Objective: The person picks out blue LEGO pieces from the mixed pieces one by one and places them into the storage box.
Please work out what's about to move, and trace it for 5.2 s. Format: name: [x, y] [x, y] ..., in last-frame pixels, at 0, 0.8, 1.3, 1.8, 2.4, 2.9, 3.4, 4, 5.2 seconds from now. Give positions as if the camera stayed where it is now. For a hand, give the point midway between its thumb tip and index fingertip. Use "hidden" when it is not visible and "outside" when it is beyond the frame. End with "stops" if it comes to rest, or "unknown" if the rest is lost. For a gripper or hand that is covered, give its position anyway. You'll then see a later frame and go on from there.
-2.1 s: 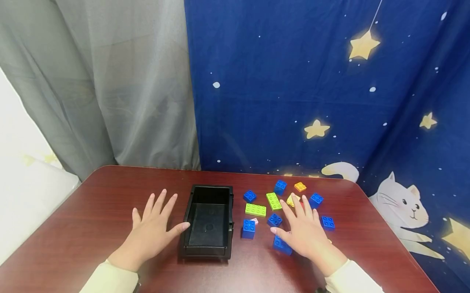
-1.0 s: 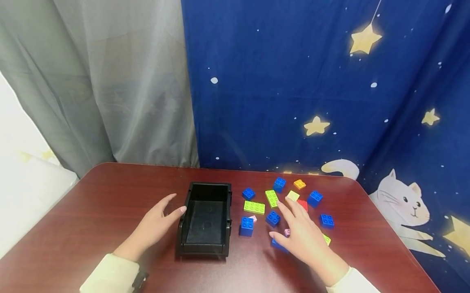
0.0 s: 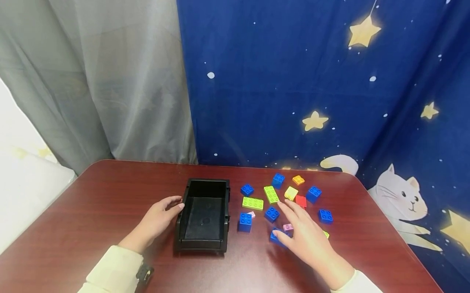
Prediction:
long blue LEGO brick: [278, 238] [278, 238] [278, 238] [278, 238] [278, 236] [278, 237] [276, 236] [268, 225] [218, 219]
right hand: [271, 219] [272, 223] [270, 233] [270, 237] [271, 237] [271, 238] [269, 238] [261, 226] [212, 220]

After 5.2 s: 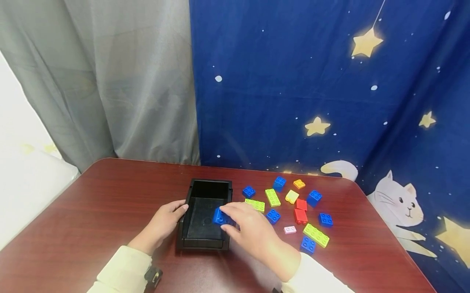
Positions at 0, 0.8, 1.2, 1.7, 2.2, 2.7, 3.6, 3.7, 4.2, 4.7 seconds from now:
long blue LEGO brick: [224, 217] [203, 223] [199, 225] [196, 228] [194, 231] stops
right hand: [216, 219] [193, 224] [190, 226] [187, 228] [185, 233] [186, 235] [186, 235] [185, 235] [185, 236] [186, 233]

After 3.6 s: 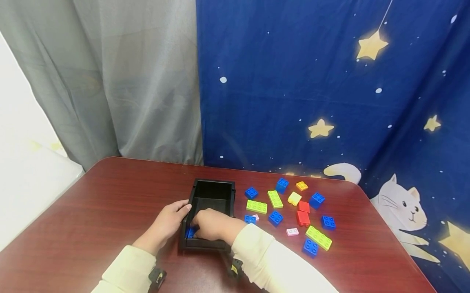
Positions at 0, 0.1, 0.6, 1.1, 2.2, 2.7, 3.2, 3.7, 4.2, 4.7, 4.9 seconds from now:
right hand: [188, 235] [188, 235] [188, 236] [189, 233] [203, 218] [216, 216] [232, 220] [240, 221] stops

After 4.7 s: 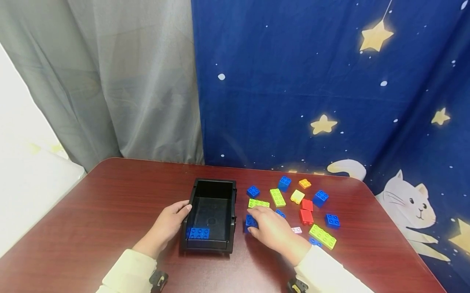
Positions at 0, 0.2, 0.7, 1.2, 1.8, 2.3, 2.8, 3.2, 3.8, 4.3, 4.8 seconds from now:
tall square blue LEGO brick: [251, 224] [251, 224] [251, 223] [251, 223] [251, 224] [252, 224] [254, 219] [256, 213] [249, 207] [236, 207] [223, 210]
right hand: [244, 221] [243, 221] [243, 222] [243, 223] [243, 226] [244, 228] [247, 219] [249, 215] [243, 210] [231, 210] [217, 213]

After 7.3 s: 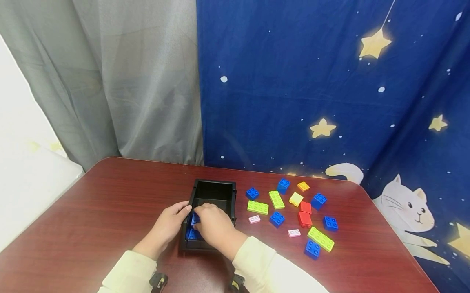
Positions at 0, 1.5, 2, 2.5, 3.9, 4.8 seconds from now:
right hand: [189, 219] [187, 222] [187, 219] [193, 214] [231, 213] [261, 215]

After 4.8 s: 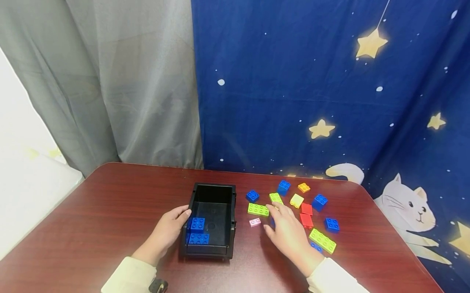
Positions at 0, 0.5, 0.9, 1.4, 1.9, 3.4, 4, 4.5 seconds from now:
square blue LEGO brick: [275, 221] [275, 221] [275, 221] [277, 221] [277, 221] [272, 215] [260, 209] [247, 206]
right hand: [262, 217] [269, 219] [271, 220] [273, 223] [274, 223] [267, 219] [256, 211] [244, 207]

